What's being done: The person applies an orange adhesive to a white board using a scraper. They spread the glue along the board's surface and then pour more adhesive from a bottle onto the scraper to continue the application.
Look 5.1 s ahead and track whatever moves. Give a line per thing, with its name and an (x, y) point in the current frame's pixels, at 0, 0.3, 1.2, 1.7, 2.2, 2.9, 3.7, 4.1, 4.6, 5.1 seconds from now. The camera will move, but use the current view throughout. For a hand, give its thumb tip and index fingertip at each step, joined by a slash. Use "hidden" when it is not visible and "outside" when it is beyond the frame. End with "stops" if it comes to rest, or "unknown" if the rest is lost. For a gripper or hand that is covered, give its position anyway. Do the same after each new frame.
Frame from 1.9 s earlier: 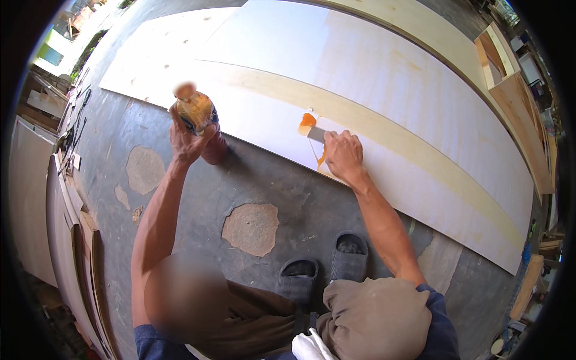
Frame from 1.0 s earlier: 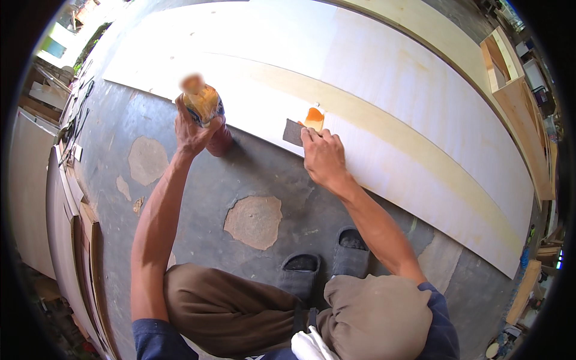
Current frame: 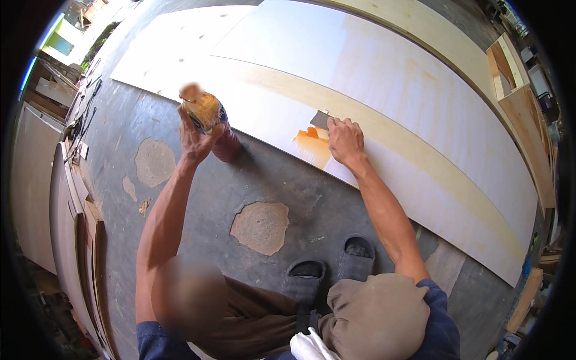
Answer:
plastic bottle of orange glue: (207, 118) (206, 118) (205, 118) (208, 117) (209, 116) (209, 116) (220, 121) (261, 142) (266, 142) (301, 141)
flat gray scraper: (322, 121) (316, 126) (308, 130) (300, 135) (327, 142) (346, 126) (363, 147) (345, 148) (320, 155) (350, 97)
left hand: (224, 124)/(190, 102) (223, 124)/(190, 103) (222, 125)/(189, 103) (225, 124)/(192, 102) (225, 123)/(193, 101) (224, 123)/(192, 101) (232, 132)/(208, 99) (267, 158)/(254, 111) (269, 161)/(259, 111) (302, 164)/(295, 114)
right hand: (333, 131)/(333, 126) (326, 135)/(328, 131) (319, 140)/(320, 132) (313, 146)/(314, 145) (336, 160)/(334, 144) (349, 140)/(352, 145) (371, 161)/(370, 156) (355, 164)/(354, 164) (341, 174)/(334, 161) (355, 121)/(349, 111)

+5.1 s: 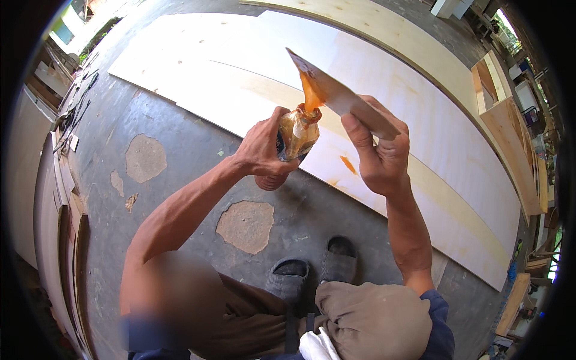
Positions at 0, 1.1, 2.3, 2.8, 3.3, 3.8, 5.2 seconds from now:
plastic bottle of orange glue: (293, 141) (286, 144) (290, 144) (303, 153) (305, 156) (311, 160) (244, 139)
flat gray scraper: (342, 96) (350, 158) (325, 185) (373, 137) (351, 147) (355, 176) (380, 193)
left hand: (294, 161)/(290, 117) (285, 161)/(280, 119) (287, 159)/(282, 120) (299, 172)/(298, 131) (304, 174)/(302, 132) (305, 179)/(304, 138) (231, 148)/(209, 110)
right hand: (345, 114)/(341, 108) (368, 161)/(355, 142) (340, 198)/(334, 191) (377, 151)/(371, 129) (358, 160)/(348, 133) (373, 188)/(359, 162) (393, 205)/(375, 191)

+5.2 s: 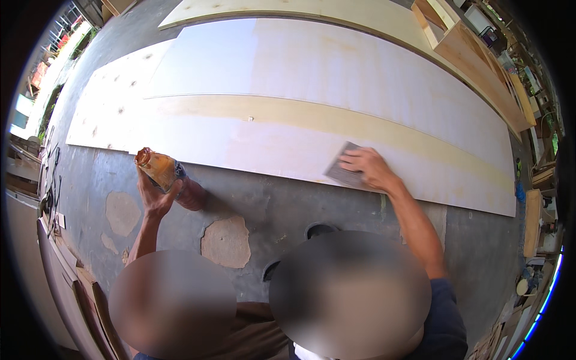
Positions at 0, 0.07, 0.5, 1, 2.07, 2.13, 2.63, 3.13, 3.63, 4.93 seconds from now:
plastic bottle of orange glue: (169, 175) (163, 177) (162, 188) (160, 185) (176, 188) stops
flat gray scraper: (347, 165) (377, 174) (363, 166) (130, 152) (129, 189) stops
left hand: (178, 180)/(148, 153) (172, 181)/(142, 156) (166, 194)/(145, 179) (172, 186)/(152, 176) (201, 300)/(185, 296) (187, 316)/(175, 312) (75, 315)/(81, 313) (58, 314)/(64, 317) (27, 135)/(32, 138) outside
right hand: (365, 172)/(341, 164) (395, 183)/(374, 171) (355, 184)/(358, 185) (156, 149)/(131, 136) (438, 285)/(433, 281) (437, 309)/(431, 305) (343, 83)/(334, 101) (102, 312)/(117, 301) (107, 144)/(117, 152) (134, 17)/(135, 20)

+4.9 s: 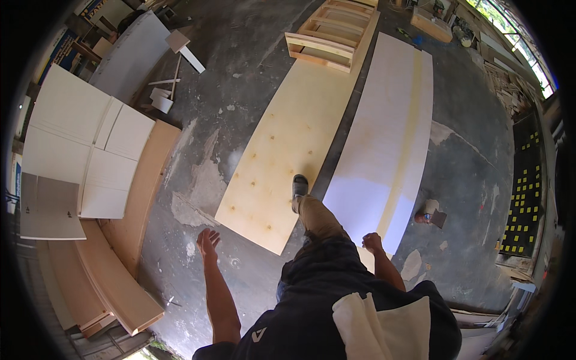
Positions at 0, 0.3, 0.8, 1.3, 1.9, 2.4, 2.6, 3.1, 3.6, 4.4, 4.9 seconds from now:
wide white laminate sheet: (380, 139) (380, 139) (380, 139) (380, 139) (380, 139) (380, 139) (380, 139) (380, 139) (380, 139) (380, 139) (368, 110)
left hand: (208, 231)/(209, 229) (215, 152)/(217, 153) (232, 162)/(232, 164) (228, 99)/(228, 101) (268, 75)/(269, 78) (255, 70)/(254, 73) (261, 70)/(260, 73) (283, 61)/(282, 65) (329, 56)/(328, 58) (330, 92)/(330, 94) (335, 91)/(334, 94)
right hand: (361, 241)/(361, 241) (340, 204)/(339, 206) (342, 171)/(341, 174) (314, 136)/(316, 138) (290, 164)/(288, 166) (331, 113)/(331, 116) (342, 117)/(341, 120) (337, 110)/(335, 113) (338, 118)/(338, 124) (359, 130)/(362, 142) (356, 122)/(364, 121)

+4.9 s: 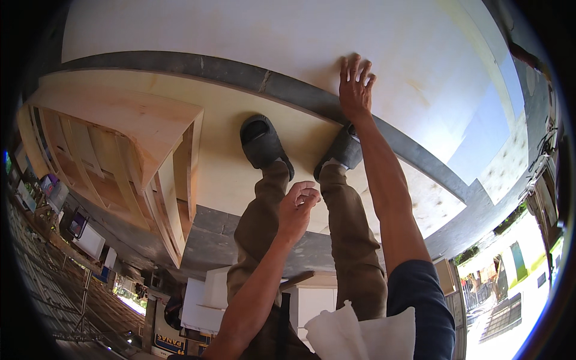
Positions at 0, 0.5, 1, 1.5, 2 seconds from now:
wide white laminate sheet: (288, 31) outside hidden hidden hidden
left hand: (316, 193)/(313, 185) (295, 211)/(294, 203) (223, 263)/(235, 233) unknown
right hand: (348, 85)/(347, 61) (408, 114)/(402, 77) unknown

